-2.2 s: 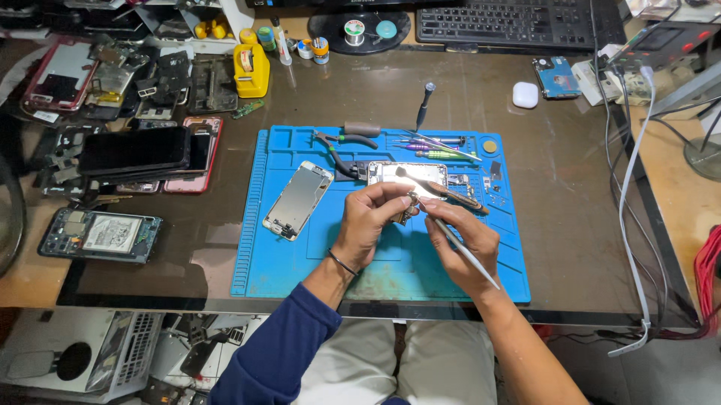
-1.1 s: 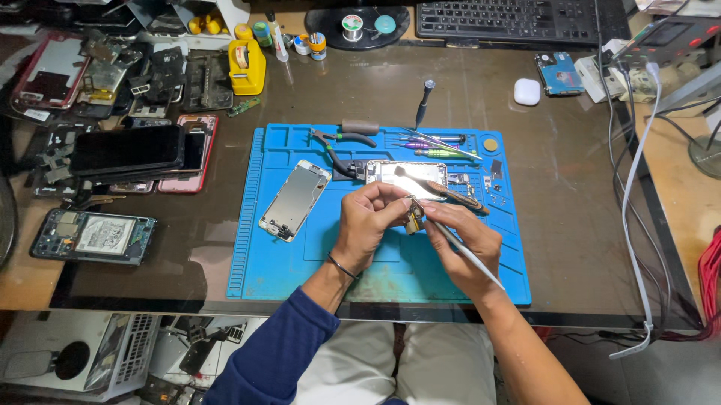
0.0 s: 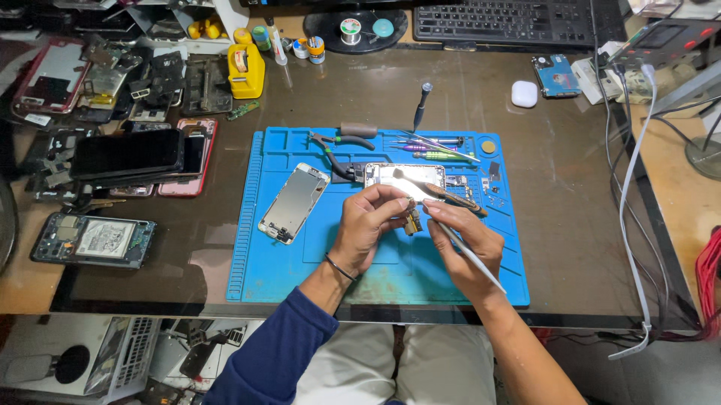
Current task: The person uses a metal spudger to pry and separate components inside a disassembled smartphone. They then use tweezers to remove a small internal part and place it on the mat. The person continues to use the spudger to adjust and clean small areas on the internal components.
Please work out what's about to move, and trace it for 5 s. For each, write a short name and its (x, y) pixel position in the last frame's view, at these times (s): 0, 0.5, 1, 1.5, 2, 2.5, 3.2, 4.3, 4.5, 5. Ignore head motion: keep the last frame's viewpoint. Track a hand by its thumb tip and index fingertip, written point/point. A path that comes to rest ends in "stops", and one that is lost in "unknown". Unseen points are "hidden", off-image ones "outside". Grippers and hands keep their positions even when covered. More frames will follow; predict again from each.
silver metal blade spudger: (466, 252) (477, 240) (475, 240) (476, 241) (463, 251) (469, 249) (478, 242) (484, 242) stops
left hand: (408, 201)/(406, 194) (407, 197)/(413, 188) (410, 199)/(414, 189) (412, 204)/(415, 193) (408, 203)/(411, 195) (411, 208)/(415, 198) (411, 208)/(417, 196) (413, 210)/(421, 206) stops
right hand: (428, 222)/(427, 212) (437, 227)/(435, 215) (435, 228)/(435, 215) (436, 227)/(434, 218) (431, 227)/(425, 226) (429, 235)/(428, 224) (439, 228)/(447, 220) (444, 230)/(452, 222) stops

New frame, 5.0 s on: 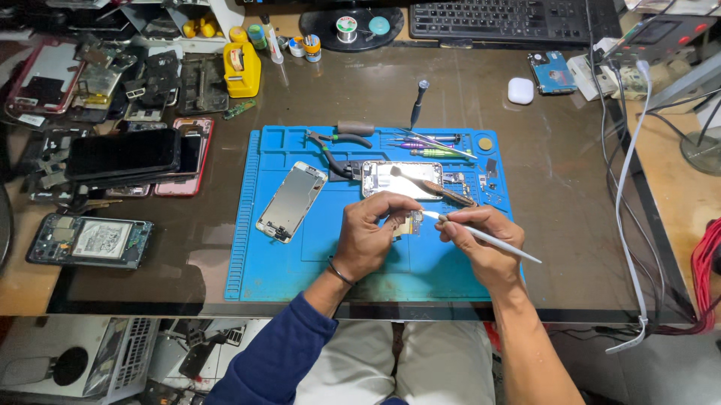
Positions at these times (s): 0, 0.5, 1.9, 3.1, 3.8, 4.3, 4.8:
silver metal blade spudger: (482, 236) (482, 238) (479, 234) (487, 231) (469, 272) (495, 241) (519, 242)
small phone flex cable part: (408, 224) (407, 216) (403, 201) (399, 188) (394, 178) (400, 182) (416, 198)
left hand: (413, 208)/(420, 203) (418, 208)/(422, 200) (413, 213)/(412, 214) (404, 196)/(396, 182) (400, 195)/(385, 181) (399, 201)/(393, 185) (421, 217)/(416, 200)
right hand: (444, 227)/(450, 220) (439, 230)/(447, 220) (442, 233)/(444, 225) (444, 221)/(448, 215) (439, 269)/(431, 256) (466, 233)/(463, 226) (471, 230)/(473, 228)

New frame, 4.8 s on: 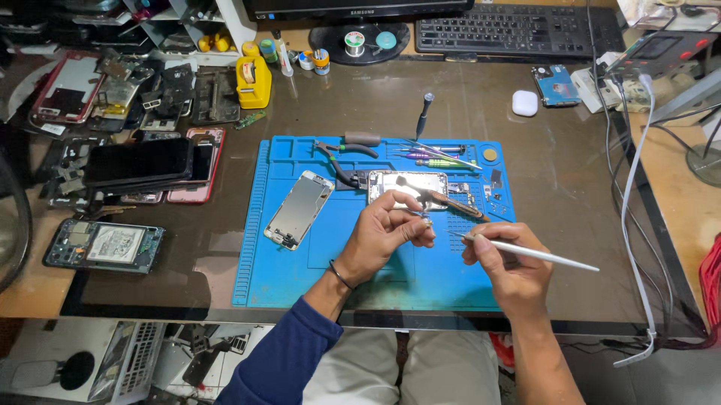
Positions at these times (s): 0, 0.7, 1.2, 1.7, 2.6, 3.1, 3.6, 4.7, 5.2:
silver metal blade spudger: (524, 251) (502, 240) (502, 244) (498, 246) (481, 265) (500, 268) (512, 252) (515, 254) (530, 269)
small phone flex cable part: (421, 207) (422, 212) (421, 212) (422, 215) (426, 203) (432, 211) (422, 232) hidden (417, 248)
left hand: (426, 225)/(421, 209) (417, 217)/(409, 206) (418, 220)/(410, 209) (420, 223)/(410, 211) (423, 226)/(411, 218) (426, 229)/(430, 221) (429, 233)/(433, 224) (430, 256)/(447, 253) (417, 238)/(419, 223)
right hand: (476, 238)/(478, 236) (463, 230)/(461, 229) (461, 235)/(461, 233) (455, 236)/(455, 238) (461, 242)/(453, 240) (461, 254)/(468, 244) (480, 239)/(470, 239) (480, 237)/(467, 244) (484, 252)/(474, 248)

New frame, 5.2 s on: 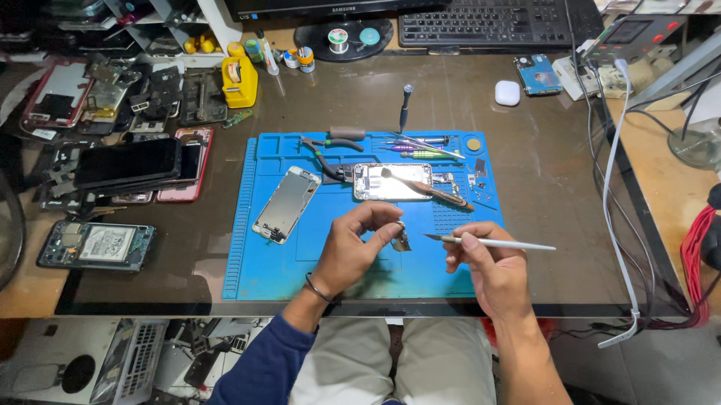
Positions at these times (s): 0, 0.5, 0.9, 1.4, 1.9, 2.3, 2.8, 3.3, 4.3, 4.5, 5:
silver metal blade spudger: (490, 242) (460, 245) (476, 240) (421, 243) (423, 227) stops
small phone flex cable part: (400, 236) (396, 239) (396, 241) (386, 202) (394, 204) (391, 199) (381, 199) (379, 200) (361, 256) (393, 222) (386, 214)
brown-handled cleaning brush: (427, 190) (427, 190) (427, 190) (427, 190) (427, 190) (422, 186) (405, 216) (406, 222) (382, 244) (415, 221) (431, 218)
left hand: (399, 227)/(401, 212) (398, 218)/(398, 211) (402, 226)/(401, 215) (379, 198)/(376, 188) (383, 200)/(381, 190) (384, 198)/(381, 189) (382, 200)/(377, 189) (378, 204)/(376, 193) (339, 181)/(341, 175) (386, 210)/(395, 210) (384, 204)/(394, 205)
right hand: (465, 238)/(456, 236) (434, 237)/(429, 229) (454, 225)/(451, 217) (442, 319)/(423, 213) (446, 223)/(438, 221) (440, 186)/(433, 185) (414, 227)/(405, 205) (414, 234)/(403, 221) (385, 250)/(385, 247) (405, 230)/(401, 225) (428, 223)/(427, 218)

